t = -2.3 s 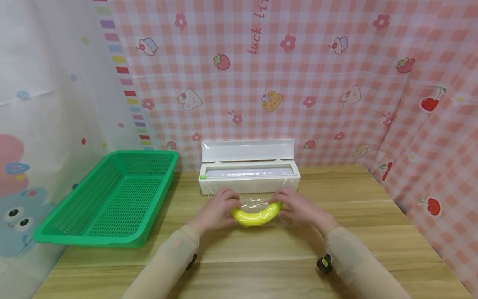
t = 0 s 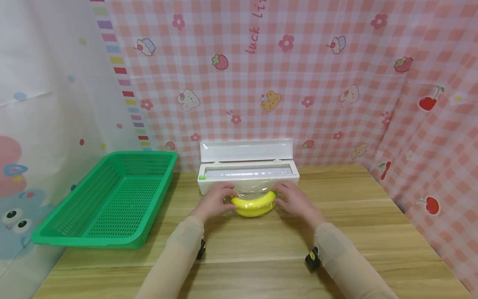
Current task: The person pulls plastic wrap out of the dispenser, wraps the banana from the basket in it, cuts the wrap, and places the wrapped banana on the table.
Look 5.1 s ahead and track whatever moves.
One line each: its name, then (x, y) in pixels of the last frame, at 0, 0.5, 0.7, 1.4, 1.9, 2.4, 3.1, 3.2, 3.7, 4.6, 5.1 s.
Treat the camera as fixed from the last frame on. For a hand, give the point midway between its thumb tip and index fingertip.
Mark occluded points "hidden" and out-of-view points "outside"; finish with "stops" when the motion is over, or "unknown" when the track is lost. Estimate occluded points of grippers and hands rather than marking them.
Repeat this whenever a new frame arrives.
yellow banana: (255, 208) (253, 208) (253, 208) (248, 200) stops
clear plastic wrap sheet: (252, 193) (251, 192) (251, 193) (220, 201) stops
left hand: (236, 200) (235, 200) (233, 197) (224, 187) (216, 177) (209, 175) stops
right hand: (270, 193) (270, 191) (270, 190) (266, 188) (259, 185) (249, 187) (238, 185) (237, 184) (233, 177) (221, 172) (213, 177)

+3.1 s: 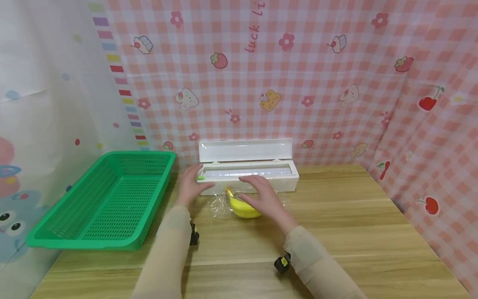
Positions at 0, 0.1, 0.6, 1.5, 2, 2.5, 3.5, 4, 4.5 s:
right hand: (238, 185) (237, 184) (232, 178) (220, 172) (212, 177) (210, 177) (200, 175) stops

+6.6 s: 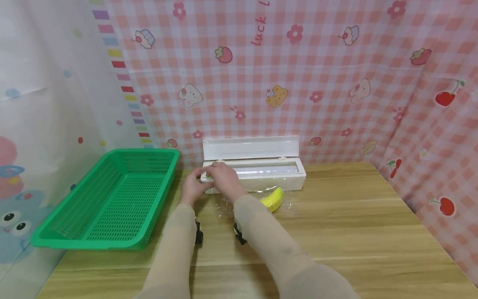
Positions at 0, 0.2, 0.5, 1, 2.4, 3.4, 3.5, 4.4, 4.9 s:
right hand: (210, 178) (211, 178) (213, 178) (226, 176) (245, 175) (250, 174) stops

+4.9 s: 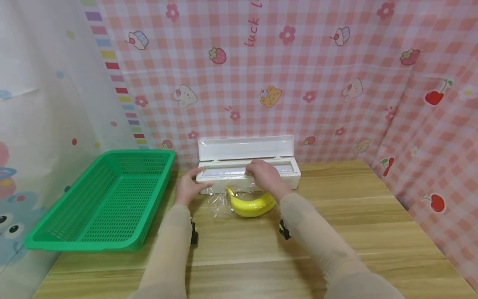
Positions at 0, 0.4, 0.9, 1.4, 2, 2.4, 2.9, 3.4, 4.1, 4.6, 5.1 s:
right hand: (248, 174) (249, 174) (250, 174) (253, 174) (258, 173) (261, 173) (266, 172) (271, 172) (275, 172) (286, 172) (289, 172)

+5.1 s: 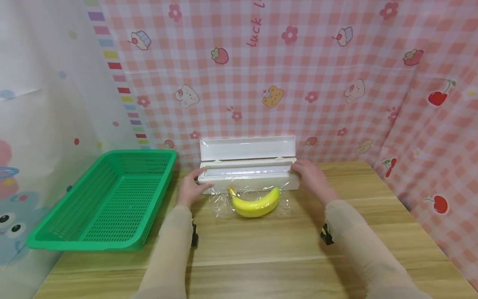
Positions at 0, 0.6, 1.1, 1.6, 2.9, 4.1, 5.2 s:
left hand: (209, 175) (209, 175) (210, 175) (209, 174) (213, 177) (212, 180) (211, 186)
right hand: (291, 172) (292, 172) (295, 172) (292, 173) (285, 174) (284, 174) (287, 181)

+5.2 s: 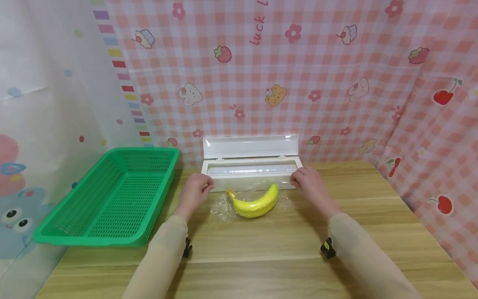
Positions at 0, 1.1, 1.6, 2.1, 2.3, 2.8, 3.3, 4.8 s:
yellow banana: (255, 208) (257, 211) (258, 213) (258, 213) (258, 213) (258, 212) (259, 213) (262, 219)
clear plastic wrap sheet: (252, 193) (253, 198) (254, 200) (254, 200) (254, 200) (255, 199) (256, 199) (260, 215)
left hand: (213, 184) (212, 200) (211, 203) (216, 201) (232, 200) (254, 207) (253, 211) (249, 216)
right hand: (289, 180) (289, 193) (289, 194) (284, 189) (274, 192) (268, 199) (269, 199) (277, 204)

